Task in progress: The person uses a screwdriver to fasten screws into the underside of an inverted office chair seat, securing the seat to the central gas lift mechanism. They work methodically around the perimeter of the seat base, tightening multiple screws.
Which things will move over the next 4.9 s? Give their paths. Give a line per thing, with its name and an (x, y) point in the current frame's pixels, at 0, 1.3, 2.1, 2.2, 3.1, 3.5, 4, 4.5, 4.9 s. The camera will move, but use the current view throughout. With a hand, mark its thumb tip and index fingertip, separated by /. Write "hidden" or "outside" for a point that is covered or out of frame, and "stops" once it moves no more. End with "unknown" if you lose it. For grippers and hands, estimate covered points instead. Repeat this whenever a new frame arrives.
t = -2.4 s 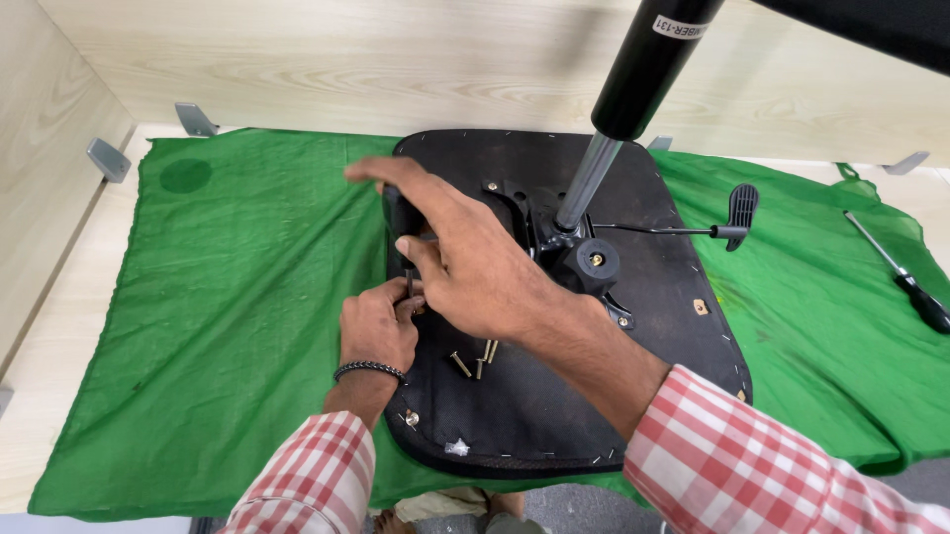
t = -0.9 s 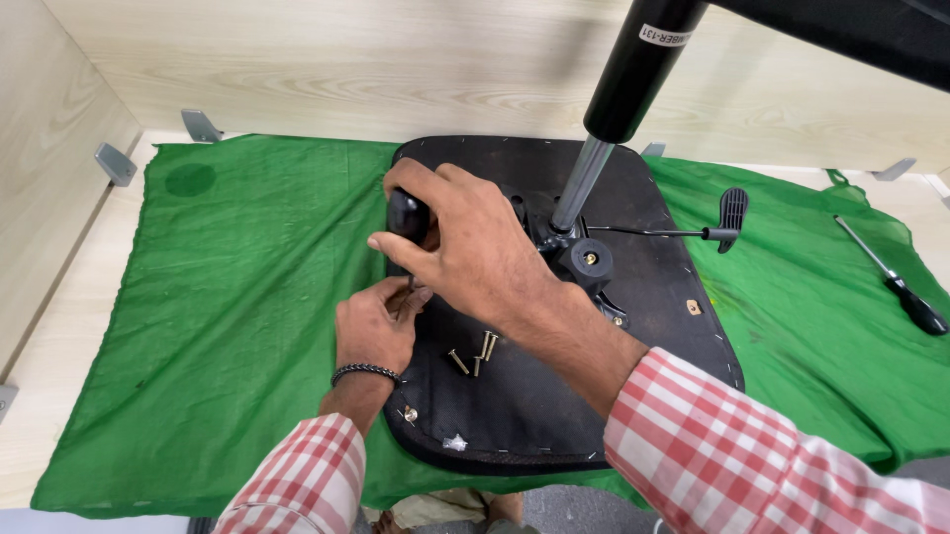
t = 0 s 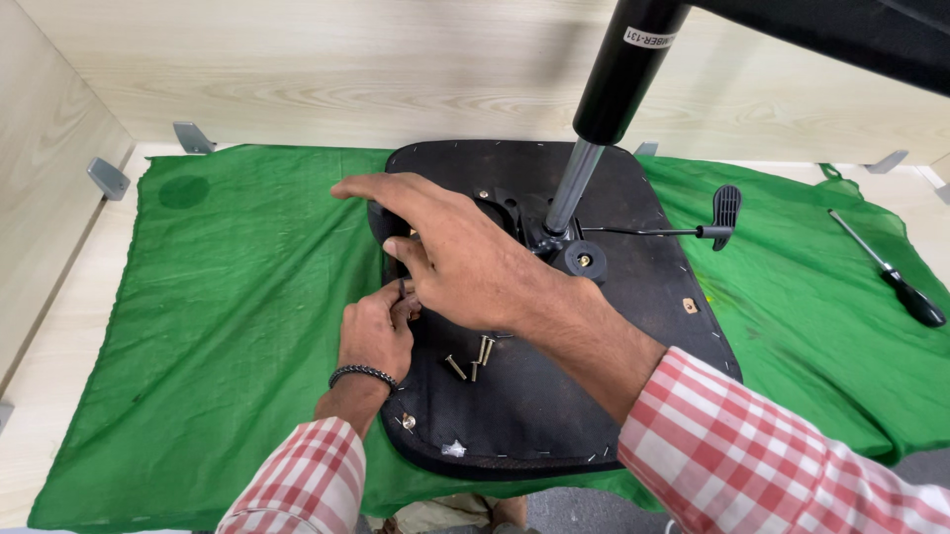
right hand: (385, 247)/(332, 186) (369, 257)/(369, 207) (381, 248)/(347, 182) (401, 257)/(350, 210) (397, 256)/(381, 206) (379, 248)/(395, 219) (383, 259)/(400, 227) (365, 257)/(380, 211) (407, 258)/(366, 214)

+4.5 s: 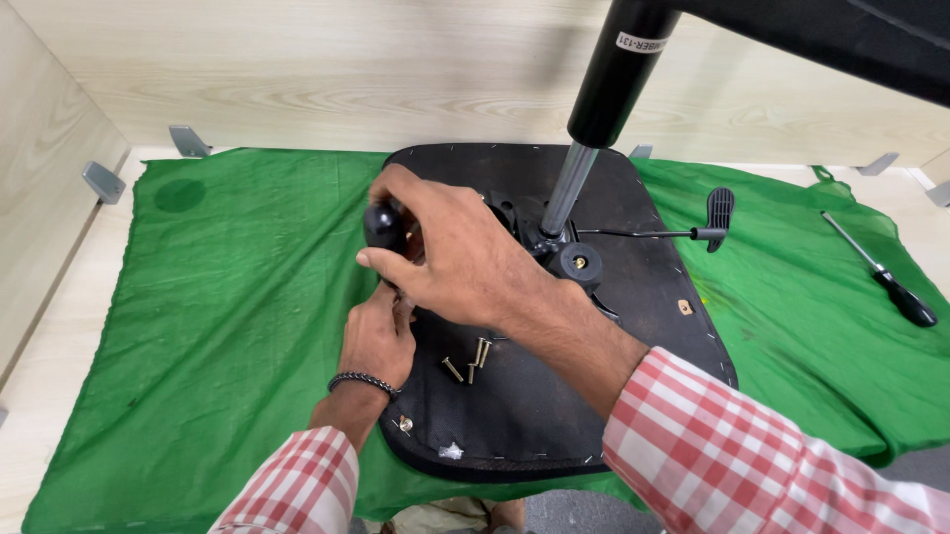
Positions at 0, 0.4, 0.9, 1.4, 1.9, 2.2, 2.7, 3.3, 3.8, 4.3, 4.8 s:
black-handled screwdriver: (387, 242) (403, 249) (408, 250) (417, 252) (424, 251) (422, 247) (421, 242) (415, 240) (409, 246) stops
left hand: (408, 296)/(405, 292) (412, 291)/(415, 292) (418, 287)/(414, 295) (417, 279)/(423, 288) (410, 290)/(421, 298) (427, 289)/(418, 290) (424, 289)/(424, 282) (417, 288)/(417, 278) (418, 291)/(416, 283) (417, 284)/(420, 277) (415, 285)/(419, 273)
right hand: (364, 257)/(379, 211) (406, 258)/(365, 213) (385, 248)/(360, 187) (397, 238)/(375, 177) (391, 229)/(385, 183) (397, 244)/(414, 219) (402, 247)/(408, 206) (403, 238)/(421, 196) (389, 239)/(394, 193) (394, 237)/(394, 196) (386, 239)/(392, 202)

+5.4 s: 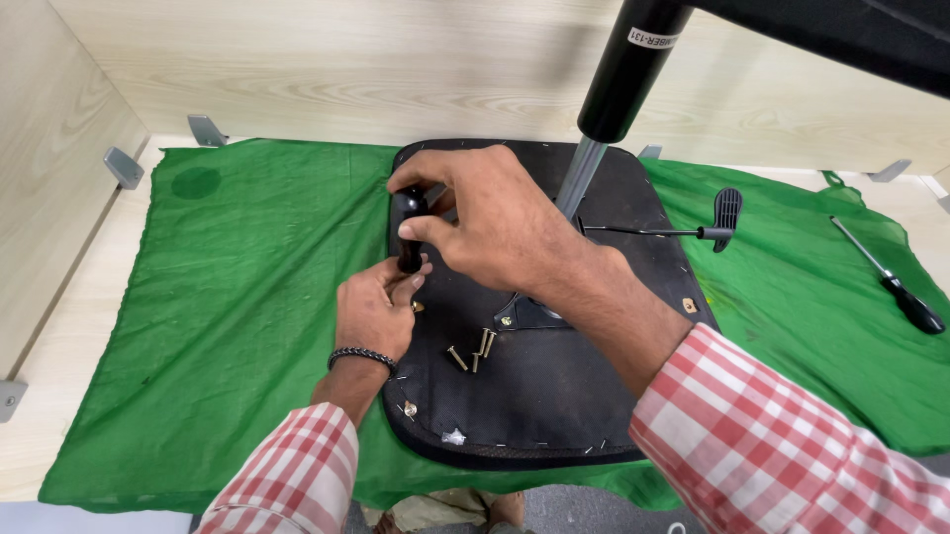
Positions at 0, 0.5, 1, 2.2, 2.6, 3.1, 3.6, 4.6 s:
left hand: (424, 268)/(428, 258) (412, 274)/(427, 267) (425, 281)/(431, 265) (425, 279)/(420, 275) (428, 278)/(424, 268) (415, 276)/(414, 271) (414, 277)/(410, 277) (419, 280)/(412, 268)
right hand: (390, 220)/(385, 182) (417, 225)/(389, 174) (386, 239)/(365, 186) (390, 235)/(392, 204) (405, 240)/(379, 215) (411, 229)/(386, 183) (404, 235)/(389, 178) (400, 237)/(393, 195)

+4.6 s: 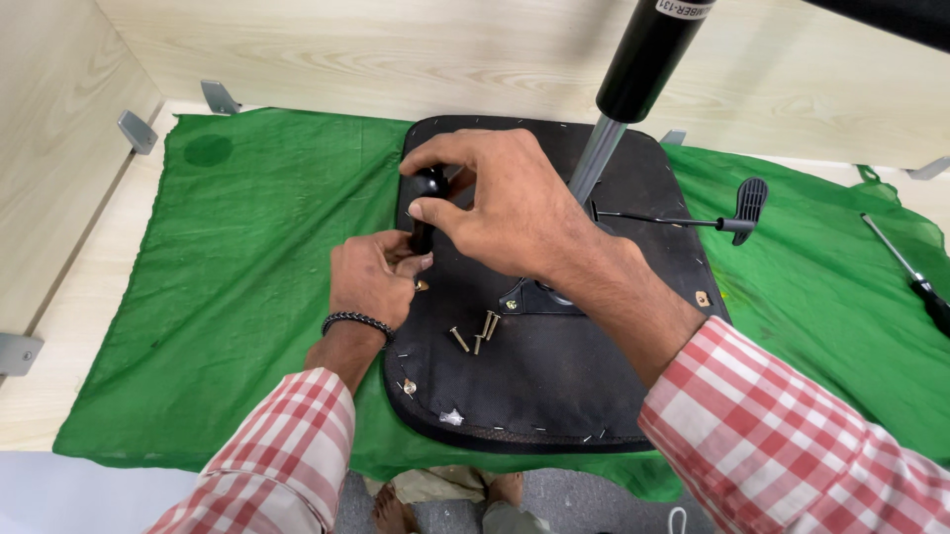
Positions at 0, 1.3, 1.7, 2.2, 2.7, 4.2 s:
right hand: (411, 210)/(407, 166) (403, 199)/(426, 180) (413, 209)/(440, 184) (404, 209)/(451, 183) (411, 202)/(430, 166) (414, 198)/(411, 168)

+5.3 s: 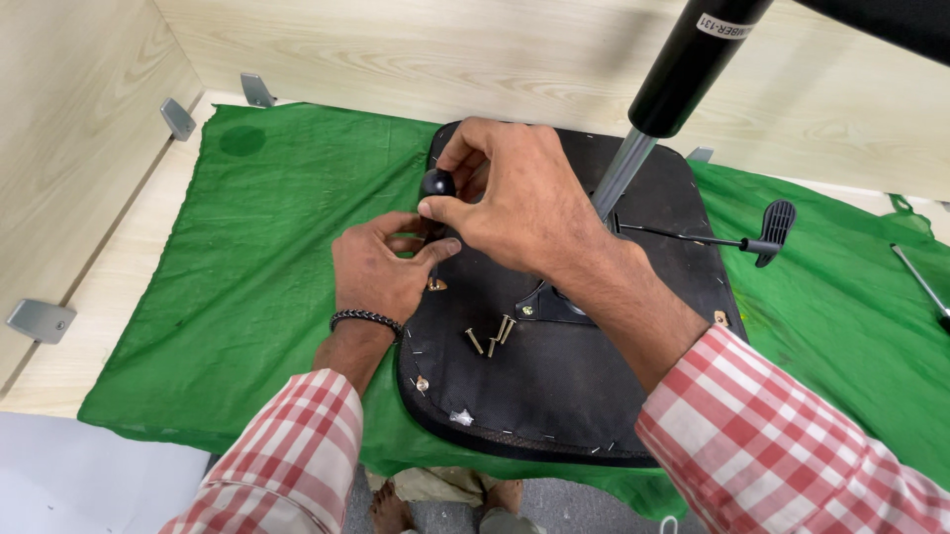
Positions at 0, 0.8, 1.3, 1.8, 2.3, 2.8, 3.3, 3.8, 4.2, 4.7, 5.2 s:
black-handled screwdriver: (436, 211) (444, 214) (449, 219) (450, 248) (446, 240) hidden hidden hidden (449, 264) (453, 265) (552, 250)
left hand: (448, 254)/(425, 230) (453, 248)/(443, 230) (451, 261)/(439, 258) (434, 289)/(431, 275) (433, 288)/(435, 280) (437, 289)/(431, 278) (442, 281)/(434, 266) (444, 290)/(438, 287) (443, 290)/(439, 291) (439, 290)/(433, 275) (504, 358)/(503, 320)
right hand: (433, 205)/(453, 183) (434, 206)/(455, 175) (440, 199)/(472, 173) (462, 268)/(470, 223) (444, 246)/(481, 228) (457, 257)/(459, 255) (439, 287)/(449, 283) (463, 257)/(469, 256) (471, 253)/(471, 246) (485, 276)/(495, 262) (546, 265)/(568, 237)

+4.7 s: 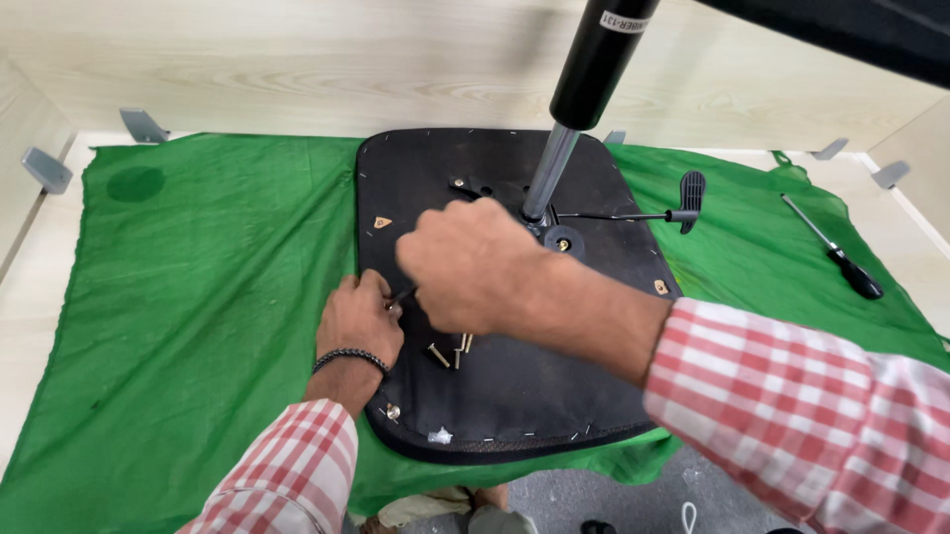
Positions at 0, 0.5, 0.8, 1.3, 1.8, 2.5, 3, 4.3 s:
black-handled screwdriver: (410, 288) (507, 260) (511, 256) (509, 248) (501, 226) (470, 172) (445, 157) (429, 147)
brass screw: (463, 343) (463, 343) (461, 335) (461, 330) (456, 313) (371, 209) (369, 209) (378, 212)
left hand: (393, 310)/(384, 296) (470, 371)/(464, 333) (460, 347)/(451, 333) (452, 337)/(449, 326) (449, 324)/(450, 310) (373, 220)/(366, 212) (367, 217)/(365, 208) (380, 224)/(376, 213)
right hand: (445, 294)/(452, 279) (503, 276)/(520, 245) (507, 272)/(524, 245) (501, 267)/(521, 240) (495, 244)/(514, 214) (460, 188)/(481, 161) (437, 172)/(455, 141) (422, 160)/(438, 132)

